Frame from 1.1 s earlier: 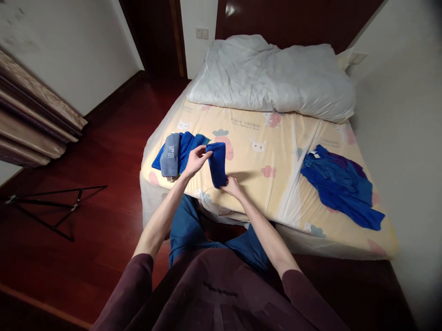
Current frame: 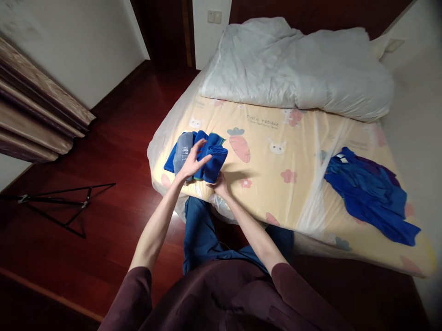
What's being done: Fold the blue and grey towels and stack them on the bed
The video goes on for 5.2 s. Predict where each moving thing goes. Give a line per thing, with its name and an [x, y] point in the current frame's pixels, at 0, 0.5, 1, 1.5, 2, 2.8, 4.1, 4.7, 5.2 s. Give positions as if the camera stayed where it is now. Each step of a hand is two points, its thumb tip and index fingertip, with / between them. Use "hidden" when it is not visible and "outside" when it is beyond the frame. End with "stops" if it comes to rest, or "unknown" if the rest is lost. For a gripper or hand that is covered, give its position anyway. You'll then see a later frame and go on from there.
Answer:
royal blue folded towel: [214, 164] [223, 156] [224, 154] [215, 145] [214, 142] [215, 148] stops
lighter blue stained towel: [368, 184] [368, 184] [368, 184] [368, 184] [368, 184] [376, 176] [247, 245] [200, 232] [168, 224]
left hand: [208, 154]/[205, 143] [227, 187]/[230, 185] [236, 158]/[241, 154] [220, 148]/[223, 142] [213, 152]/[215, 143] [231, 224]/[240, 223] [225, 231]/[233, 220] [169, 239]/[178, 230] unknown

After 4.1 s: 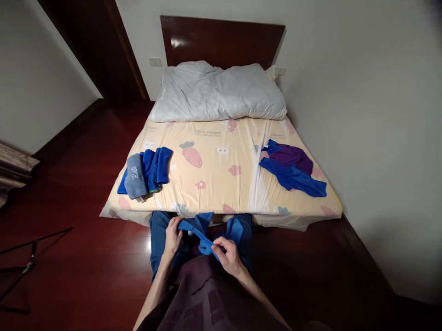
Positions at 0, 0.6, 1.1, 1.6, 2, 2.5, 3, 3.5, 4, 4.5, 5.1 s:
lighter blue stained towel: [205, 239] [156, 239] [133, 250] [163, 235] [217, 188] [225, 173] [229, 196] [227, 158] [221, 185] stops
left hand: [180, 231]/[186, 219] [106, 244]/[112, 232] unknown
right hand: [212, 245]/[211, 250] [211, 260]/[206, 261] [214, 242]/[210, 242] [249, 210]/[244, 210] [290, 173]/[285, 172] [313, 175]/[308, 174] [305, 176]/[306, 176] [297, 164]/[293, 162] [273, 203]/[270, 204] [276, 210]/[271, 209] [272, 177]/[269, 171]

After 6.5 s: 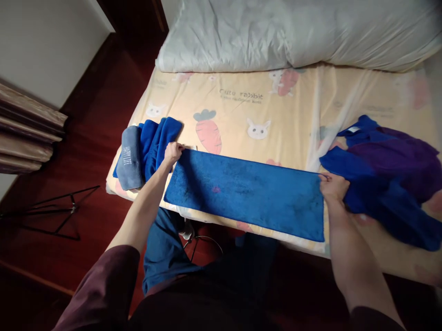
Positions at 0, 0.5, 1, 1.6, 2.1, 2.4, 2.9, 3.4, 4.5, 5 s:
lighter blue stained towel: [245, 191] [241, 188] [232, 187] [239, 187] [236, 186] [234, 185] [241, 186] [242, 186] [240, 181] [240, 181]
left hand: [184, 148]/[185, 148] [221, 170]/[222, 159] [196, 156]/[189, 145] [219, 170]/[217, 156] [226, 191]/[227, 177] [190, 185]/[185, 172] [194, 179]/[191, 165] [193, 157]/[187, 144] [167, 218]/[166, 201] [168, 218]/[167, 201]

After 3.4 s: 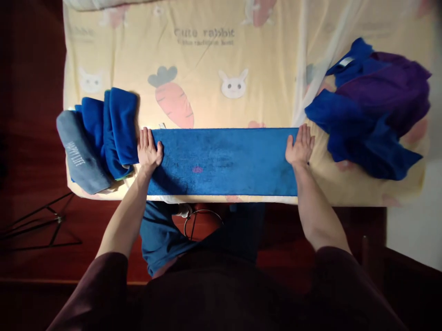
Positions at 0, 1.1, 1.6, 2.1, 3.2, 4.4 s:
left hand: [160, 143]/[149, 129] [152, 214]/[145, 198] [152, 213]/[146, 197] [149, 212]/[147, 195] unknown
right hand: [291, 137]/[302, 126] [250, 210]/[261, 199] [219, 227]/[225, 209] [213, 219]/[218, 201] [212, 207]/[219, 190] [213, 204]/[218, 190]

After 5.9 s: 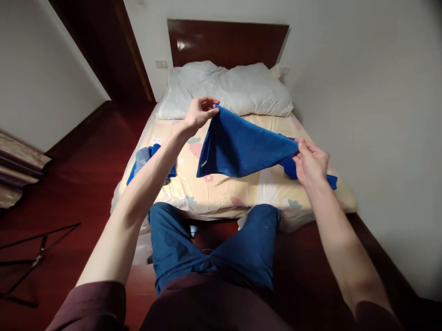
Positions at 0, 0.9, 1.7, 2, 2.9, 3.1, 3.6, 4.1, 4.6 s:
lighter blue stained towel: [242, 147] [234, 161] [219, 158] [220, 148] [216, 178] [216, 180] [216, 178] [216, 179] [216, 182]
left hand: [219, 111]/[218, 105] [198, 141]/[193, 135] [192, 132]/[185, 126] [191, 150]/[186, 143] [190, 197]/[188, 197] [189, 197]/[188, 198] [193, 189]/[187, 193] [194, 185]/[193, 182] [211, 168]/[209, 162]
right hand: [297, 139]/[295, 141] [279, 157]/[286, 152] [255, 136]/[263, 133] [249, 156]/[255, 152] [236, 202]/[239, 204] [233, 204]/[236, 206] [233, 188]/[236, 193] [234, 184]/[235, 179] [217, 167]/[219, 161]

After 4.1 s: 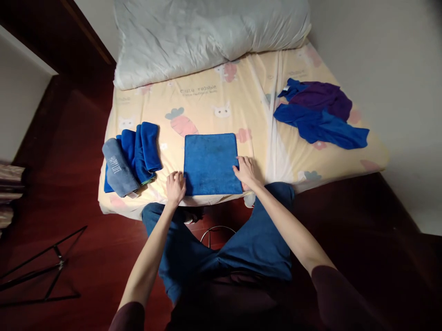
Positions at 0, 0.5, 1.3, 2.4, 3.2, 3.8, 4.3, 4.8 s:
left hand: [185, 178]/[183, 173] [203, 150]/[198, 143] [202, 173]/[201, 162] [186, 199]/[191, 193] [188, 194]/[192, 190] [187, 193]/[191, 192] [188, 190]/[188, 192] [188, 189]/[188, 190]
right hand: [234, 166]/[235, 159] [210, 147]/[211, 138] [219, 170]/[219, 159] [241, 193]/[235, 188] [249, 190]/[240, 182] [249, 188]/[241, 182] [245, 181]/[244, 180] [245, 180]/[245, 180]

